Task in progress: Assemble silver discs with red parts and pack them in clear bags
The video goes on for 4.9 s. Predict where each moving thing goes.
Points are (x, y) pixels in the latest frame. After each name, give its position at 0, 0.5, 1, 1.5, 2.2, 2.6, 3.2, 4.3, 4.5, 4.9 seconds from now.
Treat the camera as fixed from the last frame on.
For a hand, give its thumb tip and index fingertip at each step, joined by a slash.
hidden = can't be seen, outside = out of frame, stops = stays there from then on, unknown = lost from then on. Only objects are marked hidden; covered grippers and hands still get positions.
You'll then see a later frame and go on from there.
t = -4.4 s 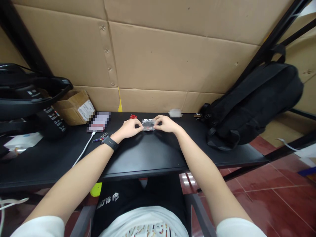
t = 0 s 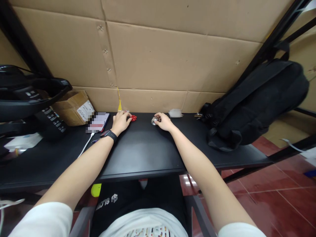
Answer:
silver disc: (155, 120) (153, 121) (153, 123) (151, 131) stops
small red part: hidden hidden hidden (141, 131) (143, 132) (142, 133) (141, 133) (139, 125) stops
small clear plastic bag: hidden hidden hidden hidden hidden (174, 113) (173, 113) (155, 113) (143, 120) (145, 121)
left hand: (131, 118)/(131, 117) (132, 119)/(132, 117) (131, 117)/(131, 118) (137, 129)/(138, 131) (140, 131)/(140, 133) (139, 132)/(139, 133) (139, 132)/(138, 133) (136, 125)/(136, 126) (137, 125)/(136, 126) (138, 123)/(139, 124)
right hand: (155, 122)/(154, 117) (152, 125)/(152, 119) (152, 127)/(152, 120) (152, 136)/(149, 130) (179, 118)/(174, 118) (179, 116)/(175, 113) (177, 117)/(175, 118) (160, 117)/(155, 113) (153, 124)/(149, 122) (153, 137)/(149, 131)

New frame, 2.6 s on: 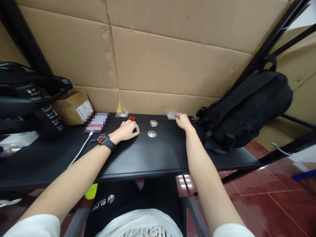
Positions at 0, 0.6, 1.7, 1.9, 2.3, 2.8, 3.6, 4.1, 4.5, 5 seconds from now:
silver disc: (152, 134) (152, 134) (152, 134) (152, 134) (151, 134) (152, 134) (159, 134) (157, 133) (152, 123) (147, 123)
small red part: (140, 134) (140, 134) (138, 126) (138, 126) (139, 124) (140, 125) hidden hidden hidden hidden
small clear plastic bag: (172, 115) (172, 116) (154, 115) (142, 121) stops
left hand: (138, 133)/(137, 134) (137, 133)/(137, 134) (135, 126)/(135, 127) (136, 126)/(135, 127) (137, 124)/(138, 125) (139, 124)/(138, 127) (140, 126)/(139, 129) (140, 127)/(139, 130) (143, 124)/(142, 126) (142, 124)/(142, 125)
right hand: (177, 118)/(173, 116) (175, 119)/(173, 120) (158, 118)/(154, 114) (151, 126)/(148, 123) (151, 138)/(148, 132) (153, 140)/(147, 134) (164, 139)/(154, 134) (160, 138)/(153, 132) (146, 129)/(144, 118) (142, 130)/(142, 120)

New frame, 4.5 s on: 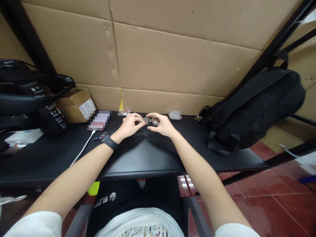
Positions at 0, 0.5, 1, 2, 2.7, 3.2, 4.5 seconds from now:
silver disc: (154, 122) (149, 122) (149, 121) (148, 122) (148, 129) (147, 137) (148, 137)
small red part: hidden hidden (145, 122) (146, 123) (147, 128) (148, 135) (148, 136)
left hand: (145, 123)/(144, 125) (144, 123)/(144, 124) (144, 122)/(144, 123) (146, 123)/(145, 125) (146, 132)/(145, 128) (130, 125)/(134, 121) (128, 125)/(127, 128)
right hand: (148, 128)/(146, 117) (144, 129)/(144, 119) (144, 125)/(147, 124) (148, 126)/(147, 127) (149, 127)/(148, 129) (150, 135)/(150, 135) (155, 124)/(154, 117)

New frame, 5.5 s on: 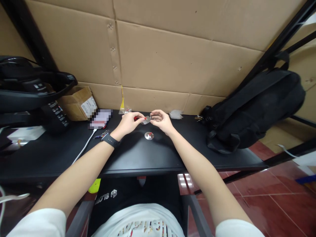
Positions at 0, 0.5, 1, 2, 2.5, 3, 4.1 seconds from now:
silver disc: (154, 118) (150, 117) (149, 118) (148, 118) (147, 119) (148, 117) (148, 117)
left hand: (145, 118)/(145, 120) (147, 118)/(148, 119) (148, 119)/(148, 121) (146, 120)/(145, 114) (145, 119)/(142, 110) (145, 119)/(146, 114) (147, 117)/(148, 112)

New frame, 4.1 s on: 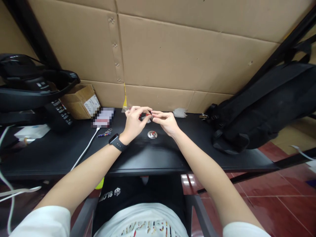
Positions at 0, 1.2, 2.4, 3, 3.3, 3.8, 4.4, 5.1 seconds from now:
silver disc: (152, 135) (152, 135) (152, 135) (151, 129) (151, 119) (151, 119) (160, 118) (158, 122)
silver disc: (152, 115) (151, 115) (151, 119) (146, 120) (149, 119) (149, 119) (159, 114) (160, 120)
small red part: (153, 134) (153, 134) (153, 134) (152, 127) (153, 119) (155, 118) (156, 114) (156, 120)
left hand: (150, 115)/(151, 111) (149, 116)/(151, 111) (152, 122)/(151, 123) (144, 119)/(144, 121) (148, 118)/(147, 119) (149, 117)/(147, 118) (150, 130)/(151, 124) (149, 133)/(151, 133)
right hand: (153, 120)/(153, 117) (152, 116)/(153, 119) (152, 119)/(152, 121) (152, 129)/(152, 129) (152, 118)/(154, 118) (150, 120)/(150, 113) (155, 117)/(160, 112) (156, 128)/(160, 120)

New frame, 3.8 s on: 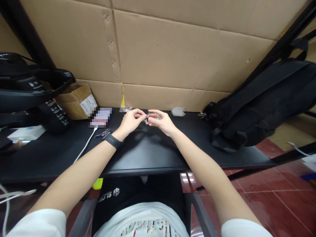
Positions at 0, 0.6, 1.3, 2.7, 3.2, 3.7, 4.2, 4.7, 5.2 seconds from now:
silver disc: (149, 118) (158, 117) (157, 121) (153, 127) (152, 127) (150, 128) (150, 127) (150, 125) (152, 123)
silver disc: (147, 118) (157, 113) (159, 119) (155, 124) (153, 125) (152, 126) hidden hidden hidden
small clear plastic bag: (147, 118) (148, 117) (146, 121) (148, 123) (148, 123) (146, 123) (147, 123) (148, 123) (151, 124)
left hand: (147, 116)/(145, 117) (148, 130)/(149, 123) (148, 133)/(150, 133) (149, 137)/(155, 136) (149, 138)/(153, 136) (148, 137)/(154, 136) (149, 137)/(154, 135) (147, 137)/(153, 134) (147, 133)/(146, 136)
right hand: (148, 119)/(148, 112) (153, 116)/(158, 111) (154, 127)/(159, 120) (155, 133)/(156, 127) (155, 131)/(155, 129) (154, 131)/(155, 128) (152, 128)/(154, 124) (151, 126)/(153, 122) (148, 129)/(149, 123)

